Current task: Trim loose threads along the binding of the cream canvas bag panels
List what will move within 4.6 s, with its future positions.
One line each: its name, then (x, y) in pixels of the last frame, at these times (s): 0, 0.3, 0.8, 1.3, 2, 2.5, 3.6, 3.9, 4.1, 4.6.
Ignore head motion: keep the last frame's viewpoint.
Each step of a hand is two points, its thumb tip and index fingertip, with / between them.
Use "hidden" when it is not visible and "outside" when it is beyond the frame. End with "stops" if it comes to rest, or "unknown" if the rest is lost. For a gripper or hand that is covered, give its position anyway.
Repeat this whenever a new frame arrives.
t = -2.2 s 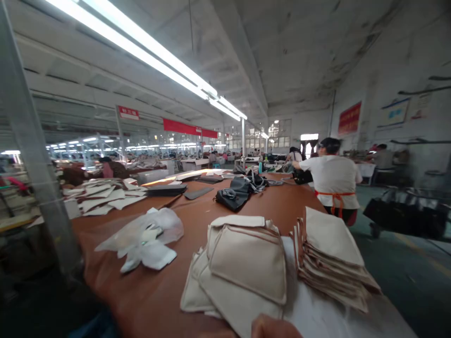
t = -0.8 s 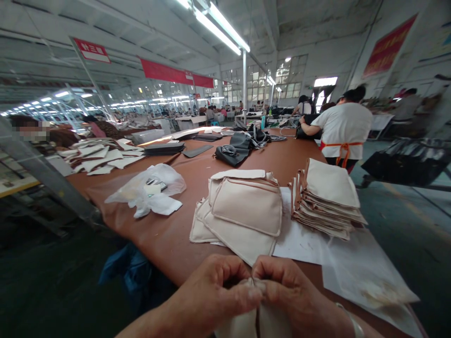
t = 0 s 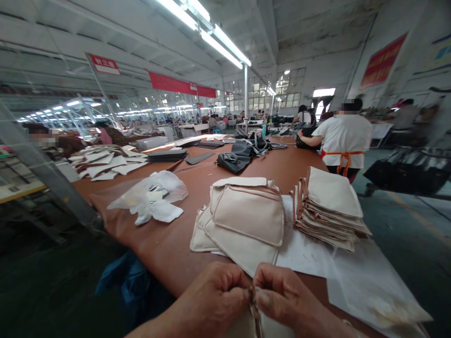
cream canvas bag panel with brown binding: (255, 321) (254, 320) (254, 322) (252, 327) outside outside outside outside outside (269, 254)
left hand: (247, 299)/(244, 310) (243, 299)/(242, 310) (249, 303)/(242, 313) (243, 311)/(247, 319) (262, 323)/outside outside (253, 331)/outside outside (255, 315)/outside (231, 250)/(224, 228)
right hand: (256, 297)/(262, 303) (251, 301)/(259, 304) (259, 301)/(263, 303) (266, 307)/(256, 308) (266, 331)/(263, 324) outside outside outside outside/(266, 328) (304, 215)/(296, 219)

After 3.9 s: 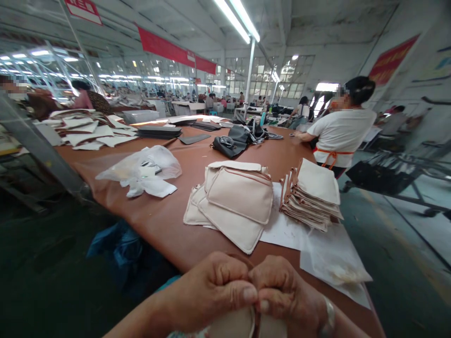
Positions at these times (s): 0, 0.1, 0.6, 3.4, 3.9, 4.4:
cream canvas bag panel with brown binding: (248, 321) (247, 296) (259, 226) (320, 182) stops
cream canvas bag panel with brown binding: (240, 194) (240, 194) (240, 194) hidden (203, 248) (199, 277)
left hand: (261, 296)/(229, 303) (247, 263)/(222, 284) (227, 219)/(222, 200) unknown
right hand: (256, 307)/(270, 314) (258, 280)/(253, 274) (294, 193)/(285, 198) unknown

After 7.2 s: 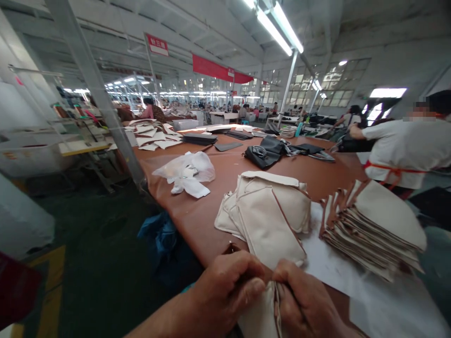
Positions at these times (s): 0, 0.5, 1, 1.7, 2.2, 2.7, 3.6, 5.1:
cream canvas bag panel with brown binding: (262, 312) (268, 314) (269, 314) (276, 326) (271, 327) (273, 325) outside outside
left hand: (261, 279)/(266, 284) (257, 288)/(266, 297) (256, 286)/(268, 295) (288, 319)/(269, 307) (271, 298)/(269, 313) (274, 302)/(267, 308) (292, 323)/(274, 323) (291, 317)/(282, 325)
right hand: (286, 285)/(279, 298) (285, 285)/(277, 296) (288, 284)/(278, 298) (281, 286)/(287, 306) (273, 307)/(285, 304) (276, 290)/(283, 304) outside/(293, 334) (294, 315)/(275, 308)

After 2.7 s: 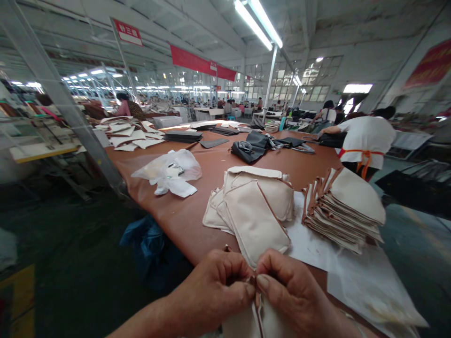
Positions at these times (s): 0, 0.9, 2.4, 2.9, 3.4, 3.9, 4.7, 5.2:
cream canvas bag panel with brown binding: (254, 315) (258, 330) (258, 335) (260, 332) outside outside outside (267, 334)
left hand: (255, 293)/(249, 299) (268, 309)/(254, 313) (267, 305)/(260, 313) (260, 303)/(252, 312) (268, 315)/(260, 326) (267, 331)/(258, 337) (274, 337)/(254, 316) (268, 303)/(253, 317)
right hand: (256, 281)/(264, 292) (284, 321)/(271, 320) (272, 302)/(255, 298) (297, 303)/(283, 304) (275, 314)/(262, 308) outside (269, 306)/(282, 318) (270, 302)/(284, 315)

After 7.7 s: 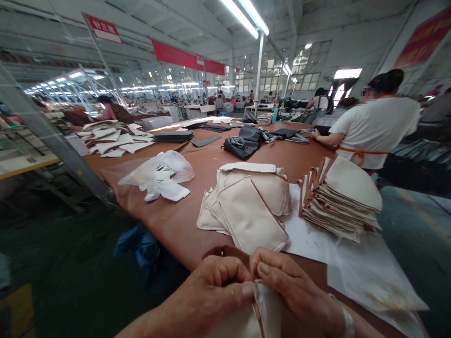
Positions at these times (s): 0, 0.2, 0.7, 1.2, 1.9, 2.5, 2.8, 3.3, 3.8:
cream canvas bag panel with brown binding: (255, 310) (252, 313) (252, 314) (252, 317) (254, 319) (248, 316) (248, 315) (249, 320) (239, 331)
left hand: (260, 289)/(253, 305) (256, 281)/(247, 299) (252, 279)/(244, 293) (253, 280)/(248, 297) (253, 285)/(252, 302) (253, 281)/(249, 298) (250, 281)/(248, 295) (245, 285)/(243, 299) (243, 278)/(249, 311)
right hand: (260, 268)/(260, 286) (249, 307)/(258, 284) (255, 282)/(258, 282) (260, 281)/(261, 292) (261, 284)/(259, 292) (254, 279)/(259, 283) (257, 288)/(246, 271) (253, 286)/(255, 293) (265, 304)/(256, 313)

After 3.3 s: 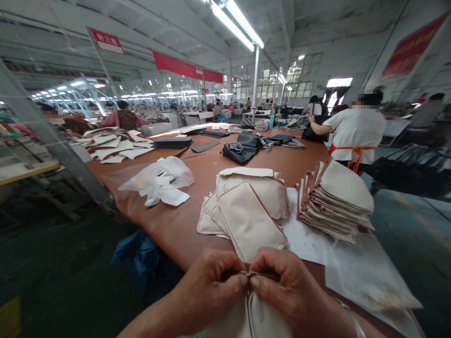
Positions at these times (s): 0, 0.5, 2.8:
cream canvas bag panel with brown binding: (250, 313) (241, 322) (338, 152)
left hand: (246, 280)/(244, 293) (244, 273)/(250, 304) (231, 229)/(220, 212)
right hand: (253, 282)/(255, 288) (264, 297)/(256, 305) (392, 144)/(375, 137)

